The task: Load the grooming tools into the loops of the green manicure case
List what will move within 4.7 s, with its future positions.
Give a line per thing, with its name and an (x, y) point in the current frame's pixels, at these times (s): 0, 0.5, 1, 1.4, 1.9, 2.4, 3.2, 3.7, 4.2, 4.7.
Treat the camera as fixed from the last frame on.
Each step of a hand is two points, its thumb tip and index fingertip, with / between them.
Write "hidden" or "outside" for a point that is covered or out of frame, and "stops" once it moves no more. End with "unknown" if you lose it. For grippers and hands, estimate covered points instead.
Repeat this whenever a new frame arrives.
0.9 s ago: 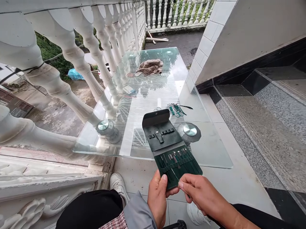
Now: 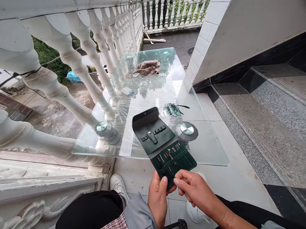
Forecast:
green manicure case: (163, 146) (161, 146) (161, 148) (163, 149) (162, 149) (160, 148) (158, 147) (157, 146) (156, 146) (154, 147)
slim green-handled manicure tool: (173, 174) (171, 172) (170, 171) (171, 168) (171, 166) (168, 165) hidden hidden hidden hidden
left hand: (169, 174)/(165, 162) (168, 174)/(166, 162) (168, 174)/(167, 163) (171, 176)/(171, 167) (168, 175)/(168, 165) (164, 169)/(165, 165) (166, 171)/(165, 168) (169, 173)/(166, 169) (167, 170)/(165, 170) (167, 170)/(165, 170)
right hand: (174, 178)/(178, 187) (176, 177)/(179, 186) (175, 175)/(178, 185) (179, 175)/(176, 177) (182, 168)/(180, 166) (177, 174)/(179, 179) (186, 157)/(185, 157) (183, 166)/(173, 161) (178, 166)/(170, 157) (177, 167)/(166, 160)

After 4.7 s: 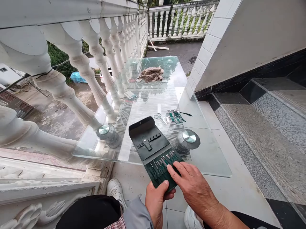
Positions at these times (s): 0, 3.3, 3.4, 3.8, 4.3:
green manicure case: (157, 153) (146, 140) (146, 140) (146, 140) (148, 141)
right hand: (180, 175)/(168, 167) (186, 112)/(186, 114) (182, 113)/(184, 115) (181, 115)/(183, 116) (185, 115)/(188, 118)

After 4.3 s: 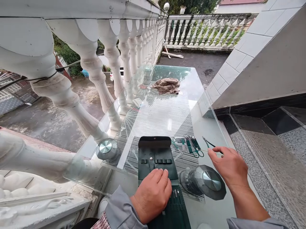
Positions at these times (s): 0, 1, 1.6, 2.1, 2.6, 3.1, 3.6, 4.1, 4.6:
cuticle nipper: (210, 144) (178, 170) (174, 167) (172, 166) stops
left hand: (169, 188)/(170, 181) (171, 189)/(173, 180) (170, 189)/(171, 179) (170, 188)/(172, 179) (168, 185)/(171, 177) (168, 181)/(171, 175) (168, 182)/(171, 176) (168, 183)/(170, 177) (168, 185)/(171, 177)
right hand: (211, 150)/(213, 153) (178, 181)/(185, 181) (180, 184)/(178, 174) (186, 180)/(176, 173) (183, 178)/(178, 174) (187, 172)/(183, 173) (201, 145)/(199, 139) (204, 149)/(199, 143) (193, 147)/(193, 137)

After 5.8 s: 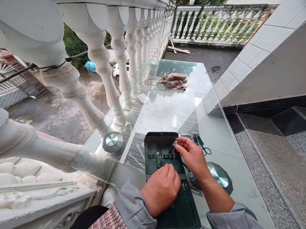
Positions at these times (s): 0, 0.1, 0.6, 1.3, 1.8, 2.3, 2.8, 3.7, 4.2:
small green nail clipper: (174, 148) (173, 148) (171, 153) (171, 159) stops
right hand: (174, 144)/(175, 140) (173, 144)/(174, 140) (170, 145)/(168, 143) (172, 150)/(170, 154) (195, 144)/(191, 143) (207, 142)/(204, 142) (204, 143)/(199, 141) (191, 142)/(191, 145) (192, 144)/(191, 146)

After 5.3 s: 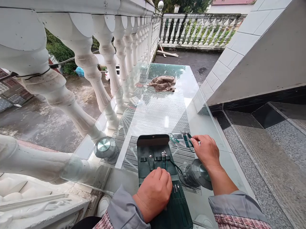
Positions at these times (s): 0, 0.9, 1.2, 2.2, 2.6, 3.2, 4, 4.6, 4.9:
large green nail clipper: (185, 140) (185, 140) (185, 140) (185, 140) (185, 140) (186, 138) (211, 133) (159, 148) (159, 147)
green and silver tweezers: (176, 141) (175, 142) (174, 143) (197, 141) (183, 146) (181, 151) stops
left hand: (167, 183)/(169, 175) (168, 187)/(170, 176) (168, 186)/(169, 177) (167, 186)/(169, 177) (167, 186)/(169, 176) (168, 186)/(170, 177) (166, 183)/(169, 173) (170, 188)/(171, 176) (171, 188)/(171, 176)
right hand: (193, 139)/(192, 140) (179, 142)/(178, 144) (179, 143)/(179, 145) (197, 138)/(198, 134) (183, 147)/(181, 144) (187, 141)/(186, 136) (211, 134)/(216, 123) (160, 145)/(162, 139) (159, 144)/(160, 138)

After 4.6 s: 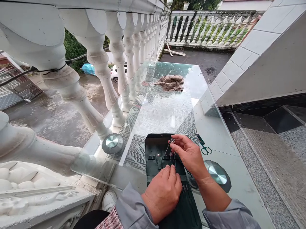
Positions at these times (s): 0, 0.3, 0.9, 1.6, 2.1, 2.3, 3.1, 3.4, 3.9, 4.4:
large green nail clipper: (169, 146) (168, 145) (168, 154) (169, 159) stops
right hand: (170, 144)/(171, 138) (169, 142)/(168, 137) (168, 143)/(164, 144) (169, 150)/(165, 151) (199, 142)/(196, 140) (210, 146)/(207, 144) (206, 142)/(200, 138) (195, 144)/(192, 144) (194, 149)/(190, 150) (192, 150)/(192, 153)

